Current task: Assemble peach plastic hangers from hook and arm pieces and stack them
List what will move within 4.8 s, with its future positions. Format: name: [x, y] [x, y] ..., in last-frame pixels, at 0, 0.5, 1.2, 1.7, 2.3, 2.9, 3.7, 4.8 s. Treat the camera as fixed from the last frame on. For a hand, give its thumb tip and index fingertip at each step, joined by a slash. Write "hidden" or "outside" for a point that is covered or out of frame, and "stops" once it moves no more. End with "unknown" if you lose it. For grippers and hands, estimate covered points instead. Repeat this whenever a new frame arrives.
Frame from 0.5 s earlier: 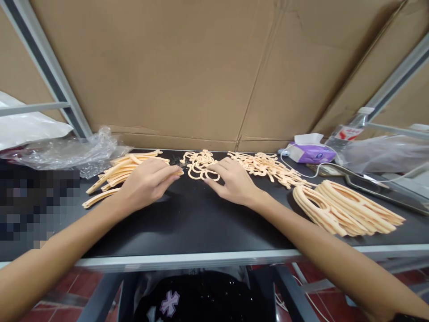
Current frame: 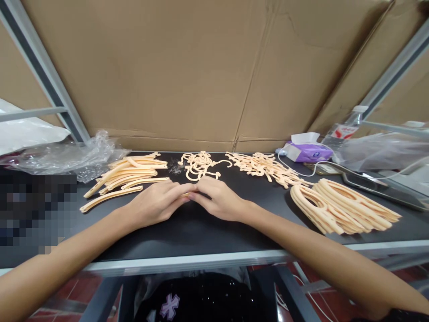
peach hanger arm piece: [190, 192] [198, 178] [192, 193] [203, 180] [228, 165] [227, 164] [220, 173] [211, 179]
peach hanger hook: hidden hidden hidden hidden [211, 178] [206, 171] [185, 182] [187, 170]
left hand: [184, 199]/[193, 188] [178, 188]/[178, 187] [184, 193]/[185, 194] [192, 181]/[194, 179] [212, 181]/[207, 183] [211, 158]/[209, 161] [186, 169]/[184, 177] [195, 180]/[193, 182]
right hand: [190, 196]/[192, 198] [217, 167]/[214, 170] [193, 197]/[196, 195] [208, 180]/[211, 181] [228, 163]/[230, 166] [227, 162]/[229, 167] [212, 177]/[216, 179] [203, 183]/[212, 191]

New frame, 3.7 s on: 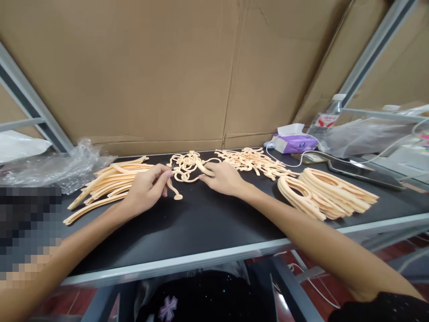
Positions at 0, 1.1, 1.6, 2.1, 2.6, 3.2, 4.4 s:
peach hanger arm piece: [208, 172] [198, 180] [198, 185] [198, 186] [198, 183] [198, 185] [196, 191]
peach hanger hook: [172, 184] [172, 172] [174, 175] [179, 182] [179, 183] [178, 188] [183, 189]
left hand: [171, 171]/[171, 179] [181, 182]/[180, 183] [182, 182]/[182, 185] [183, 185]/[182, 191] [183, 188]/[184, 189] [182, 191]/[186, 192] [183, 193]/[184, 198]
right hand: [201, 177]/[205, 179] [189, 184]/[200, 191] [192, 189]/[201, 193] [196, 188]/[202, 190] [195, 187]/[199, 186] [197, 188]/[197, 186] [198, 190]/[194, 190]

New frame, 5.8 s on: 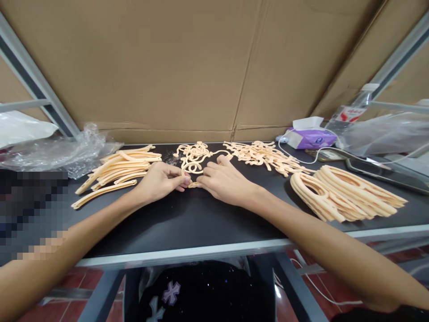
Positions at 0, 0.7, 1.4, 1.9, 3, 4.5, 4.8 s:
peach hanger arm piece: [201, 183] [201, 175] [201, 177] [202, 176] [202, 173] [205, 174] [206, 174]
peach hanger hook: [187, 176] [173, 163] [183, 161] [183, 160] [185, 158] [190, 159] [196, 150]
peach hanger arm piece: hidden hidden hidden hidden [167, 194] [181, 184] [179, 179]
left hand: [192, 179]/[190, 185] [193, 187]/[196, 173] [179, 172]/[181, 167] unknown
right hand: [201, 182]/[204, 184] [196, 178]/[196, 178] [199, 179]/[198, 178] [199, 177]/[200, 178] [201, 174]/[201, 175] [201, 174]/[193, 169] [203, 175]/[193, 162]

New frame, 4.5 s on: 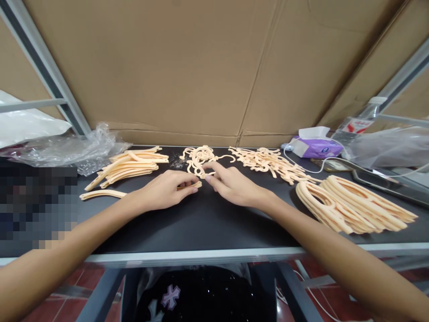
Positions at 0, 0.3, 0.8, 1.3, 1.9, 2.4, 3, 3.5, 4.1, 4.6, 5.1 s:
peach hanger hook: [198, 162] [204, 154] [199, 159] [199, 159] [199, 165] [198, 165] [198, 165] [199, 166] [196, 168] stops
left hand: [197, 188]/[198, 189] [195, 182]/[193, 185] [194, 181]/[192, 187] [192, 182]/[185, 183] [194, 186]/[186, 187] [195, 188]/[187, 188] [195, 189]/[187, 187] [196, 190]/[186, 187] [197, 190]/[188, 186] [196, 190]/[190, 185] [196, 191]/[190, 189]
right hand: [208, 177]/[200, 172] [210, 178]/[200, 165] [208, 181]/[198, 169] [208, 182]/[199, 171] [209, 183]/[199, 176] [209, 183]/[199, 172] [209, 186]/[199, 172] stops

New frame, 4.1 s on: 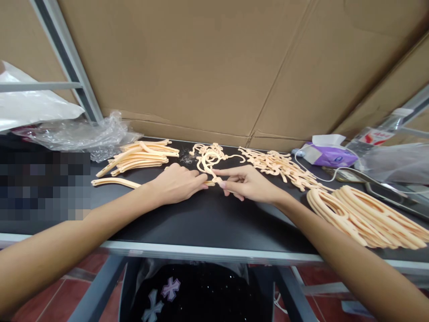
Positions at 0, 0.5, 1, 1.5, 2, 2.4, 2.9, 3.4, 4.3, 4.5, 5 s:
left hand: [206, 187]/[197, 182] [206, 186]/[199, 180] [206, 187]/[198, 185] [200, 184]/[201, 183] [200, 184]/[206, 183] [200, 184]/[204, 184] [200, 184]/[205, 184] [199, 184]/[204, 185] [204, 185]/[207, 185] [204, 185]/[206, 185] [204, 182]/[207, 181]
right hand: [220, 185]/[209, 172] [218, 186]/[208, 174] [221, 186]/[210, 174] [221, 186]/[209, 176] [222, 183]/[210, 174] [222, 184]/[210, 176] [221, 185]/[208, 177] [222, 184]/[208, 177] [218, 184]/[208, 184] [218, 184]/[209, 184] [219, 182]/[206, 174]

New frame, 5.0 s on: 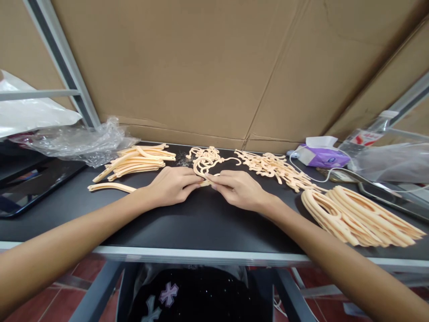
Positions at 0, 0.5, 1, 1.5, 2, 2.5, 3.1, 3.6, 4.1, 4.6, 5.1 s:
peach hanger arm piece: [216, 182] [222, 172] [227, 169] [224, 176] [231, 182] [236, 185] [236, 184] [236, 185] [239, 185] [235, 181] [216, 183]
peach hanger hook: [202, 167] [215, 148] [222, 150] [211, 165] [209, 164] [209, 163] [209, 163] [209, 163] [211, 155] [216, 153] [185, 156]
peach hanger arm piece: [200, 184] [198, 170] [199, 171] [197, 182] [196, 181] [196, 181] [197, 181] [197, 181] [193, 177] [190, 173] [168, 177]
small peach plastic clip piece: hidden hidden hidden hidden hidden hidden [264, 154] [251, 144] [260, 142] [264, 142] [247, 153]
left hand: [200, 185]/[203, 184] [200, 176]/[204, 172] [195, 173]/[200, 171] [196, 182]/[198, 183] [195, 180]/[197, 182] [195, 179]/[199, 179] [196, 179]/[200, 178] [196, 180]/[201, 179] [228, 184]/[227, 182] [244, 184]/[239, 185] [224, 186]/[222, 187]
right hand: [214, 185]/[202, 177] [214, 173]/[209, 165] [219, 167]/[216, 168] [220, 174]/[216, 176] [233, 167]/[226, 167] [274, 171]/[262, 167] [265, 153]/[261, 156] [250, 146]/[244, 145] [260, 143]/[253, 144] [262, 140]/[252, 139] [240, 154]/[247, 167]

